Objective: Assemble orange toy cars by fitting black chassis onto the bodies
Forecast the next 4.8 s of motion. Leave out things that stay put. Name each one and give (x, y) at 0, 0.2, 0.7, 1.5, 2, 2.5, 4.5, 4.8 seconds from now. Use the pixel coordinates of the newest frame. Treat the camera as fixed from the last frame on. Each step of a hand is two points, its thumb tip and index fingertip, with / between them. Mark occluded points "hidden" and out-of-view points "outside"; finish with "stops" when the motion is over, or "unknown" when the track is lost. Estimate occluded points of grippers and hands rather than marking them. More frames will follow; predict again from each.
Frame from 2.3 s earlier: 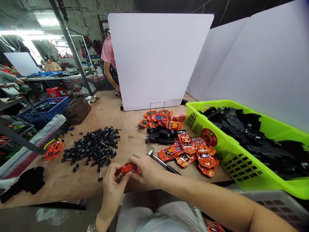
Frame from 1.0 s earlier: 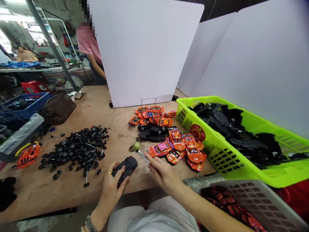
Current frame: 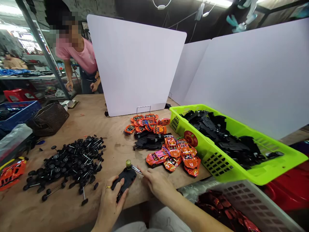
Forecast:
orange toy car with black chassis: (124, 181) (124, 180) (124, 182) (125, 183) (130, 181) (128, 182) (170, 147) (169, 152)
small hammer with black handle: (139, 171) (143, 162) (158, 176) stops
left hand: (124, 188)/(124, 180) (122, 185)/(122, 179) (124, 180)/(124, 178) (124, 184)/(113, 174) (131, 185)/(128, 179) (126, 186)/(123, 181) (177, 140)/(171, 138) (174, 144)/(170, 144)
right hand: (146, 176)/(137, 164) (153, 173)/(144, 159) (127, 183)/(126, 176) (129, 180)/(128, 179) (135, 179)/(132, 166) (133, 178)/(131, 174) (185, 149)/(196, 148) (186, 151)/(197, 145)

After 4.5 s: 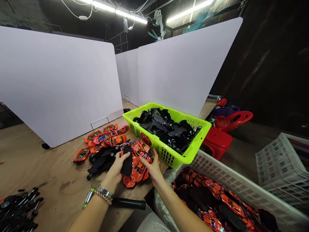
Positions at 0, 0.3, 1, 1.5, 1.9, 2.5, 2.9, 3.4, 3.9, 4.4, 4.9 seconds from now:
orange toy car with black chassis: (127, 162) (126, 168) (130, 163) (129, 157) (125, 153) (124, 150) (121, 158) (166, 184) (239, 226) hidden hidden
bunch of assembled orange toy cars: (139, 161) (139, 164) (140, 160) (139, 157) (136, 158) (134, 156) (131, 159) (140, 165) (263, 230) (277, 231) hidden
left hand: (131, 152)/(126, 151) (129, 157)/(127, 158) (134, 153)/(129, 146) (132, 146)/(131, 144) (132, 142)/(132, 142) (130, 141)/(132, 145) (125, 149)/(127, 150) unknown
right hand: (142, 157)/(154, 149) (139, 160)/(152, 147) (139, 158)/(146, 145) (142, 150)/(143, 142) (138, 146)/(139, 141) (137, 148)/(139, 138) (131, 160)/(136, 143) (142, 171)/(140, 156) outside/(278, 225) outside/(252, 215) (129, 200)/(121, 191)

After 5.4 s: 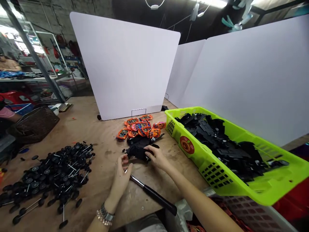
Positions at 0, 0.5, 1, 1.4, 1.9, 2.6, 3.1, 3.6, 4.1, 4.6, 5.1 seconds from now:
black toy car chassis: (139, 153) (99, 195) (94, 189) (101, 188) (113, 185) (114, 181) (97, 196) (95, 201) (110, 188) (119, 190) (131, 197)
metal axle with black wheels: hidden hidden (94, 158) (96, 161) (113, 170) (112, 170) (92, 183) (89, 190) hidden hidden hidden
orange toy car body: hidden hidden hidden hidden hidden (125, 132) (107, 160) (104, 170) (116, 179) (122, 179) (131, 193)
left hand: (134, 162)/(129, 156) (96, 181)/(95, 180) (93, 176)/(94, 173) (91, 173)/(102, 167) (106, 169)/(114, 166) (105, 170)/(115, 164) (83, 188)/(94, 177) (78, 196)/(91, 181) (96, 179)/(113, 168) (110, 173)/(117, 167) (126, 180)/(125, 173)
right hand: (145, 154)/(142, 153) (99, 159)/(96, 158) (95, 159)/(96, 155) (99, 161)/(100, 160) (115, 169)/(118, 165) (116, 144)/(115, 136) (114, 159)/(114, 154) (102, 179)/(100, 166) (114, 187)/(112, 170) (120, 193)/(119, 174) (128, 177)/(127, 170)

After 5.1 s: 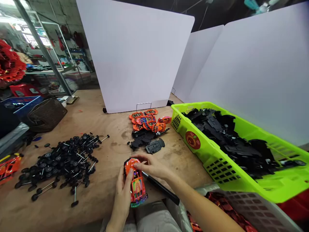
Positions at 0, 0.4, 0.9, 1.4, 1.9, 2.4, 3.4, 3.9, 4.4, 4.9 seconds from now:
black toy car chassis: (135, 184) (139, 184) (128, 184) (121, 187) (121, 188) (120, 192) (119, 185) (120, 183) (115, 193) (98, 198)
orange toy car body: (136, 181) (140, 182) (125, 183) (121, 190) (121, 191) (120, 194) (119, 188) (120, 186) (116, 191) (98, 196)
left hand: (131, 169)/(130, 163) (139, 169)/(137, 164) (126, 188)/(123, 180) (118, 188)/(118, 186) (119, 191)/(119, 188) (119, 192)/(119, 191) (116, 191)/(118, 185) (117, 189)/(117, 184) (116, 195)/(112, 181) (95, 203)/(93, 195)
right hand: (133, 166)/(132, 160) (139, 166)/(136, 162) (130, 182)/(128, 173) (122, 190)/(120, 176) (122, 193)/(122, 185) (122, 195)/(123, 185) (122, 189)/(118, 175) (121, 185)/(121, 181) (125, 192)/(121, 187) (102, 210)/(100, 194)

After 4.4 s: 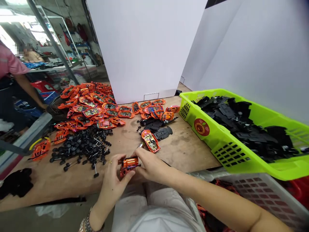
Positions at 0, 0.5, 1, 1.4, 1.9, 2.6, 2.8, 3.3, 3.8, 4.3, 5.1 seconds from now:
small hammer with black handle: (141, 146) (141, 146) (143, 150) (154, 153) (147, 160) (150, 148) (144, 150) (146, 155) (145, 152) stops
black toy car chassis: (129, 167) (116, 170) (130, 165) (133, 164) (132, 165) (133, 163) (130, 161) (130, 171) (158, 160) (188, 151) (186, 148)
orange toy car body: (129, 165) (115, 168) (132, 170) (133, 169) (132, 170) (133, 167) (132, 165) (130, 170) (162, 158) (189, 149) (187, 147)
left hand: (130, 169)/(125, 158) (113, 173)/(111, 168) (128, 171)/(128, 161) (132, 170)/(132, 161) (132, 169)/(132, 161) (133, 169)/(132, 161) (129, 165)/(128, 160) (122, 165)/(128, 165) (162, 165)/(159, 158) (158, 153)/(155, 149) (147, 108)/(147, 106)
right hand: (137, 167)/(133, 162) (119, 178)/(116, 166) (145, 164)/(143, 155) (157, 158)/(150, 149) (154, 165)/(145, 155) (156, 160)/(149, 149) (150, 157)/(142, 147) (139, 171)/(133, 156) (171, 153)/(158, 148) (188, 144)/(186, 136) (155, 111)/(152, 106)

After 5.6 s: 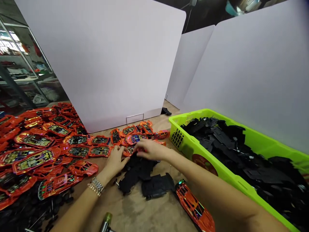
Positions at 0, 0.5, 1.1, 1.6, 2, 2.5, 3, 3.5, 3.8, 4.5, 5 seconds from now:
bunch of orange toy car bodies: (30, 157) (30, 157) (30, 157) (30, 157) (30, 157) (30, 157) (30, 157) (30, 164) (34, 164) (118, 130) (128, 135)
handful of loose wheels and axles: hidden hidden (111, 189) (111, 189) (104, 196) outside hidden hidden hidden hidden hidden
left hand: (129, 157)/(128, 152) (120, 177)/(124, 169) (125, 164)/(124, 162) (111, 179)/(112, 174) (113, 199)/(114, 185) outside/(88, 216) outside (18, 166)/outside (42, 170)/(23, 160) (118, 142)/(121, 129) (123, 148)/(120, 138)
right hand: (138, 153)/(135, 149) (136, 183)/(132, 172) (156, 152)/(150, 137) (140, 141)/(138, 132) (132, 184)/(128, 178) (110, 195)/(109, 201) outside/(28, 224) (49, 181)/(49, 150) (46, 180)/(43, 151) (129, 142)/(125, 127) (129, 166)/(119, 143)

